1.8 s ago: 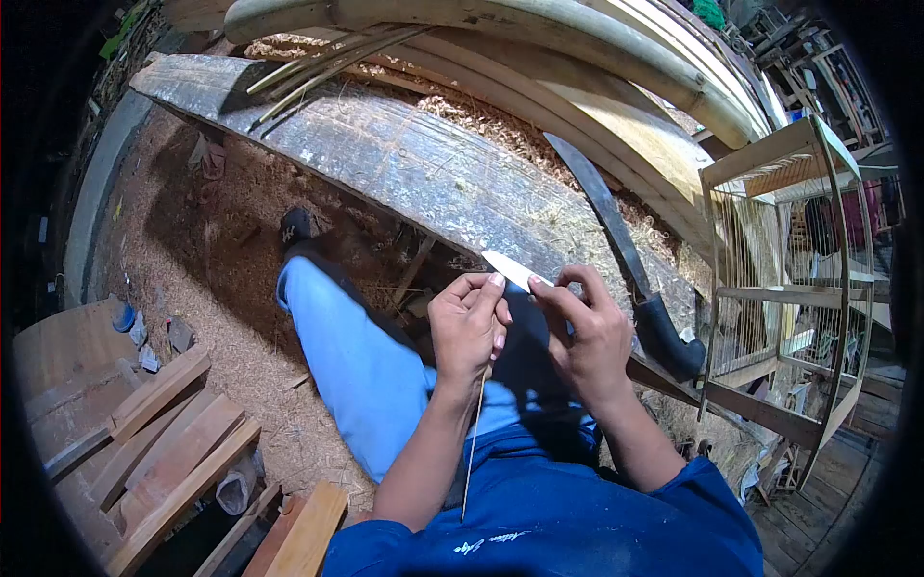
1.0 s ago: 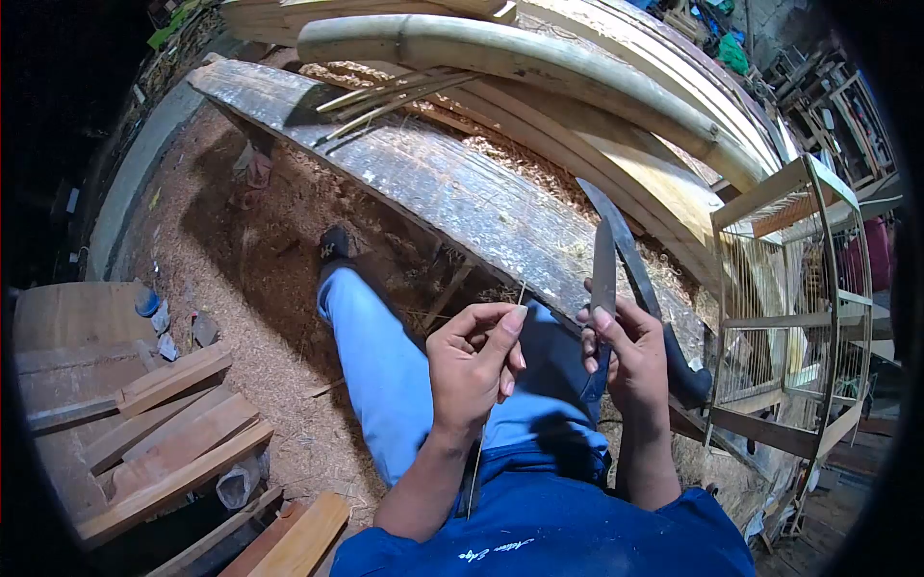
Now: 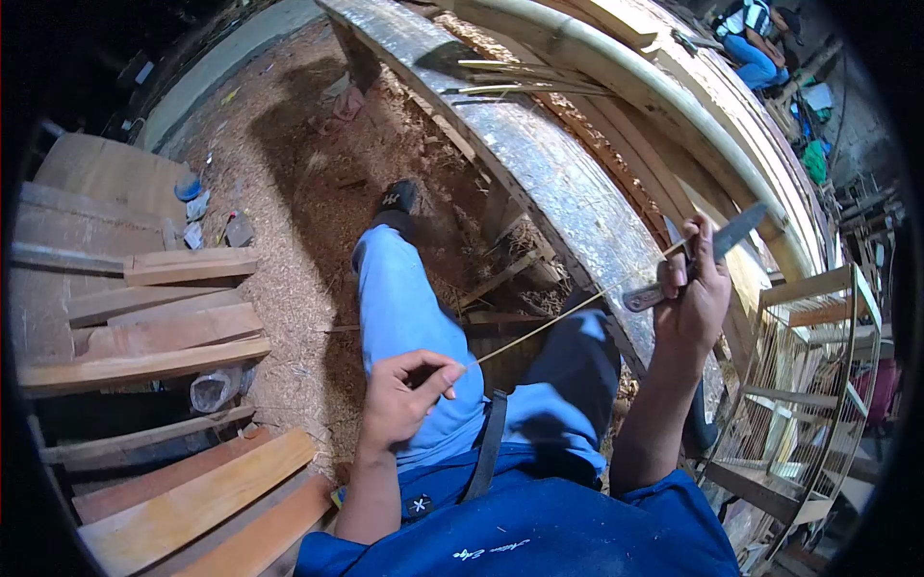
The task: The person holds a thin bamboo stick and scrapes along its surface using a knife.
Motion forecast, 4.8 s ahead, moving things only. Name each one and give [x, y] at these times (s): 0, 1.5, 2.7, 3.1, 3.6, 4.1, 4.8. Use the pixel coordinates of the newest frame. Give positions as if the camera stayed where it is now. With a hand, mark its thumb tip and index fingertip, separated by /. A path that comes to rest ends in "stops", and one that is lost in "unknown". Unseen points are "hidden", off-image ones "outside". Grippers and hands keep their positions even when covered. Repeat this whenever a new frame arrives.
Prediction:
thin bamboo stick: [577, 307] [457, 284] [612, 271] [611, 296] [605, 311] [595, 319] [605, 319]
small knife with shiny blade: [697, 257] [646, 304] [707, 253] [626, 326] [629, 325] [629, 320] [637, 321]
left hand: [457, 369]/[460, 370] [446, 219]/[448, 210] [559, 327]/[567, 331] [585, 330]/[591, 338] [596, 323]/[600, 331] [588, 335]/[590, 337] [606, 324]/[607, 327]
right hand: [711, 228]/[696, 214] [629, 292]/[623, 287] [707, 228]/[688, 213] [629, 349]/[631, 326] [631, 341]/[633, 325] [634, 343]/[636, 324] [644, 342]/[643, 325]

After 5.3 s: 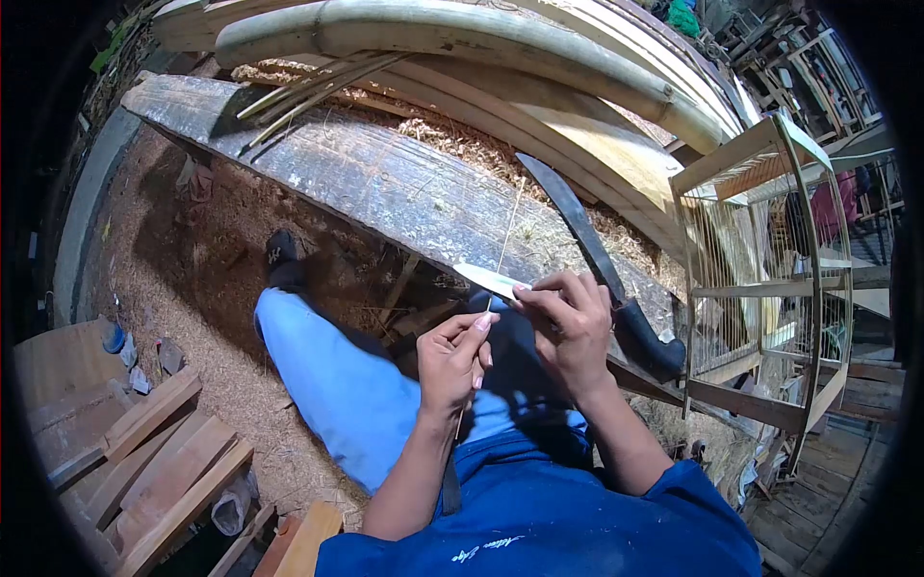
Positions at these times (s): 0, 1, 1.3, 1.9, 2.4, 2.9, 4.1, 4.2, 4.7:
thin bamboo stick: [488, 307] [477, 331] [476, 337] [480, 336] [464, 357] [472, 348] [476, 354] [479, 344] [471, 346]
small knife with shiny blade: [515, 291] [508, 282] [511, 274] [508, 285] [512, 272] [512, 281] [514, 274] [509, 292] [516, 270]
left hand: [485, 318]/[495, 318] [470, 351]/[481, 348] [467, 364]/[475, 360] [477, 361]/[482, 356] [444, 400]/[455, 398] [462, 379]/[472, 377] [462, 387]/[476, 393] [469, 371]/[482, 376] [457, 377]/[470, 382]
right hand: [529, 313]/[526, 294] [520, 300]/[518, 284] [524, 297]/[520, 280] [518, 305]/[519, 289] [520, 293]/[521, 276] [520, 301]/[523, 288] [523, 296]/[525, 282] [520, 310]/[522, 298] [526, 295]/[525, 279]

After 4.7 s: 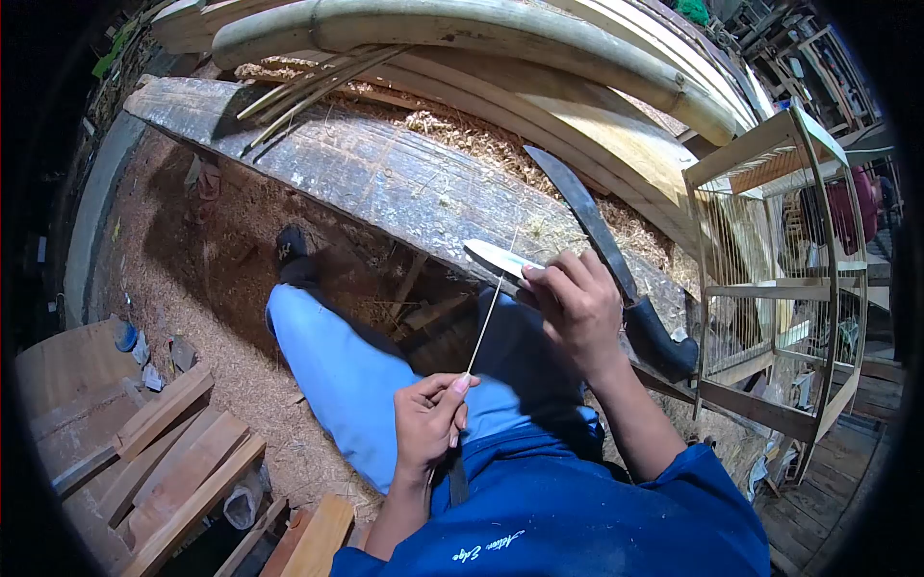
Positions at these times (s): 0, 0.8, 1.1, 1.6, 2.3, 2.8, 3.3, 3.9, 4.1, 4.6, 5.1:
thin bamboo stick: [478, 346] [485, 340] [475, 347] [466, 361] [472, 363] [459, 366] [445, 363] [454, 412] [450, 416] [458, 417] [452, 424]
small knife with shiny blade: [524, 268] [522, 290] [529, 269] [537, 256] [569, 287] [537, 323] [521, 373] [485, 419] [477, 430] [492, 412] [476, 433]
left hand: [464, 378]/[477, 382] [484, 370]/[487, 370] [467, 378]/[473, 380] [458, 397]/[465, 393] [450, 406]/[456, 396] [462, 364]/[472, 347] [446, 369]/[459, 349] [451, 412]/[465, 407] [446, 418]/[461, 421] [453, 421]/[464, 420] [452, 429]/[463, 422]
right hand: [535, 294]/[533, 278] [537, 307]/[534, 295] [537, 289]/[540, 279] [551, 266]/[554, 258] [524, 277]/[522, 281] [491, 325]/[481, 329] [505, 373]/[485, 324] [479, 428]/[443, 380] [477, 439]/[436, 392] [486, 420]/[451, 380] [472, 441]/[437, 403]

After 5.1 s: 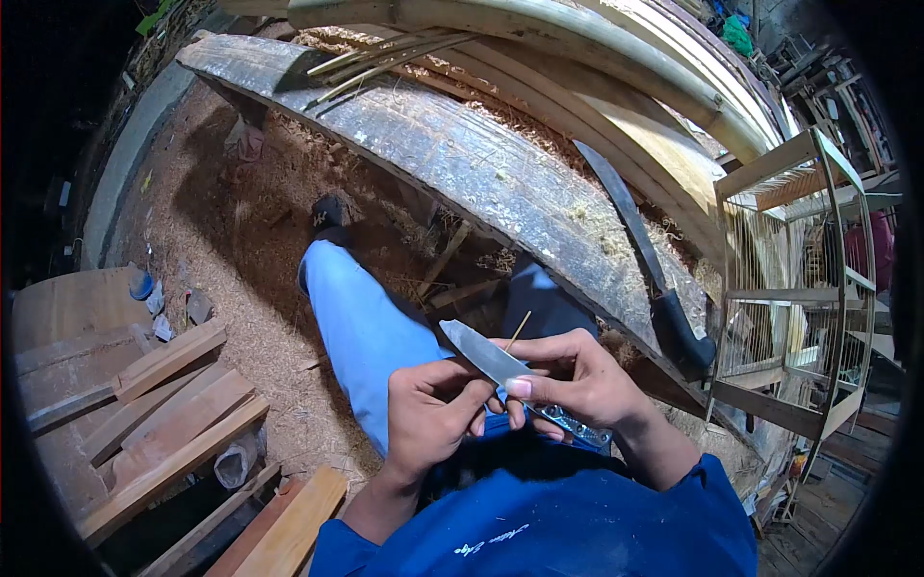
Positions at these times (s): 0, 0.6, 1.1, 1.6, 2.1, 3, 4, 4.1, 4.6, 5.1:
small knife with shiny blade: [517, 379] [509, 386] [511, 379] [536, 361] [542, 358] [541, 353] [521, 380] [550, 351] [531, 367] [513, 380]
left hand: [488, 379]/[501, 374] [485, 379]/[494, 373] [487, 376]/[497, 373] [487, 385]/[495, 378] [489, 387]/[496, 381] [482, 385]/[490, 380] [486, 380]/[499, 386] [486, 380]/[499, 387] [484, 377]/[499, 388] [476, 377]/[489, 393]
right hand: [514, 384]/[481, 348] [505, 393]/[470, 357] [508, 387]/[477, 355] [531, 368]/[499, 340] [538, 365]/[506, 338] [538, 357]/[506, 327] [517, 389]/[484, 367] [547, 358]/[511, 335] [529, 377]/[494, 353] [513, 386]/[481, 362]

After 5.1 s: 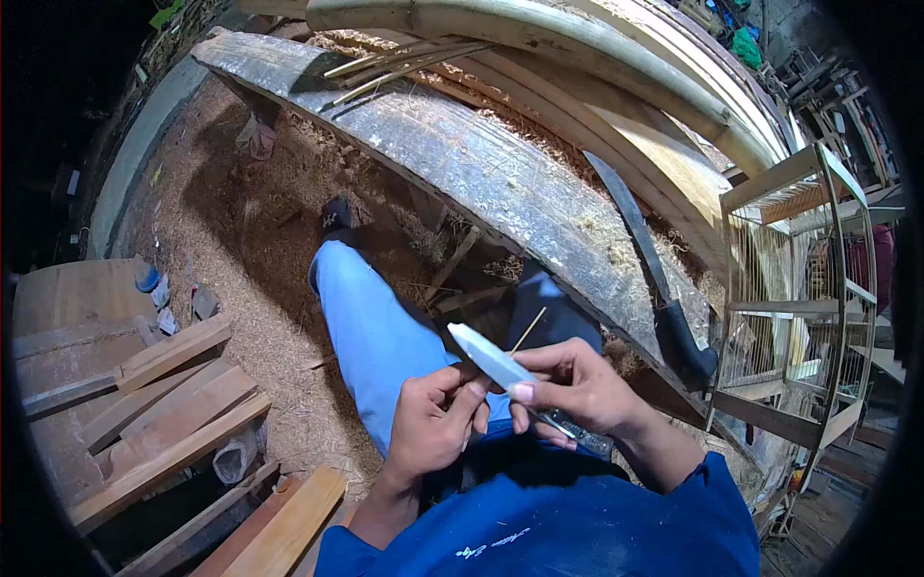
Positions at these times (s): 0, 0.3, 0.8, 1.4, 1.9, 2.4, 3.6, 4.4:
small knife with shiny blade: [520, 382] [527, 372] [520, 379] [529, 373] [542, 355] [523, 377] [523, 381] [537, 363]
left hand: [483, 379]/[495, 395] [485, 381]/[497, 392] [483, 383]/[497, 395] [484, 383]/[494, 383] [489, 383]/[496, 381] [494, 382]/[498, 377] [489, 385]/[499, 385] [484, 385]/[496, 393]
right hand: [519, 388]/[489, 365] [524, 382]/[491, 355] [519, 387]/[485, 364] [526, 383]/[493, 360] [540, 359]/[507, 333] [521, 381]/[488, 356] [521, 386]/[486, 351] [536, 369]/[500, 342]

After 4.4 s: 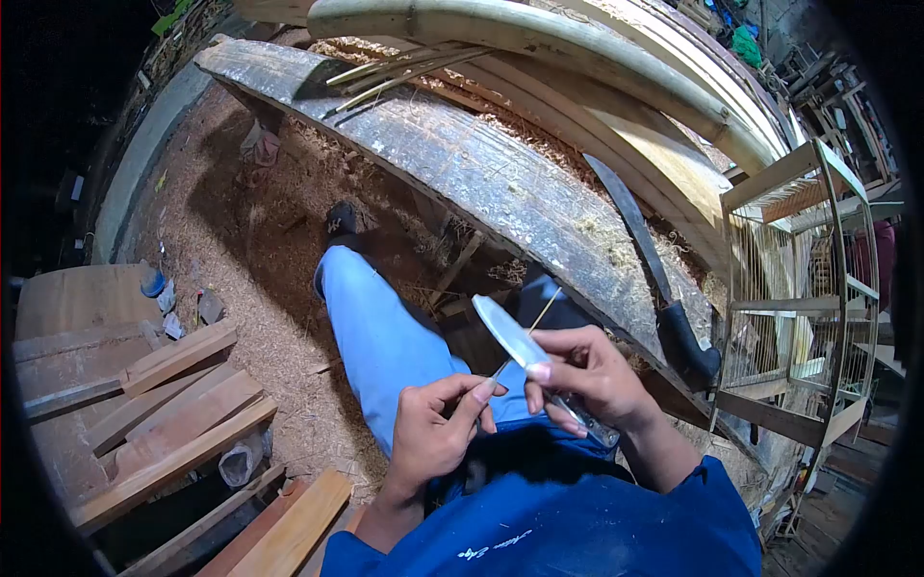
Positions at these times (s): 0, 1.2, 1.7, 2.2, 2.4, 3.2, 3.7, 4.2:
small knife with shiny blade: [537, 364] [530, 372] [558, 342] [536, 368] [526, 379] [544, 361] stops
right hand: [536, 369]/[501, 344] [531, 377]/[497, 348] [559, 346]/[523, 318] [538, 372]/[503, 349] [524, 387]/[491, 366] [546, 366]/[508, 339] [552, 360]/[512, 327] [551, 363]/[512, 337]

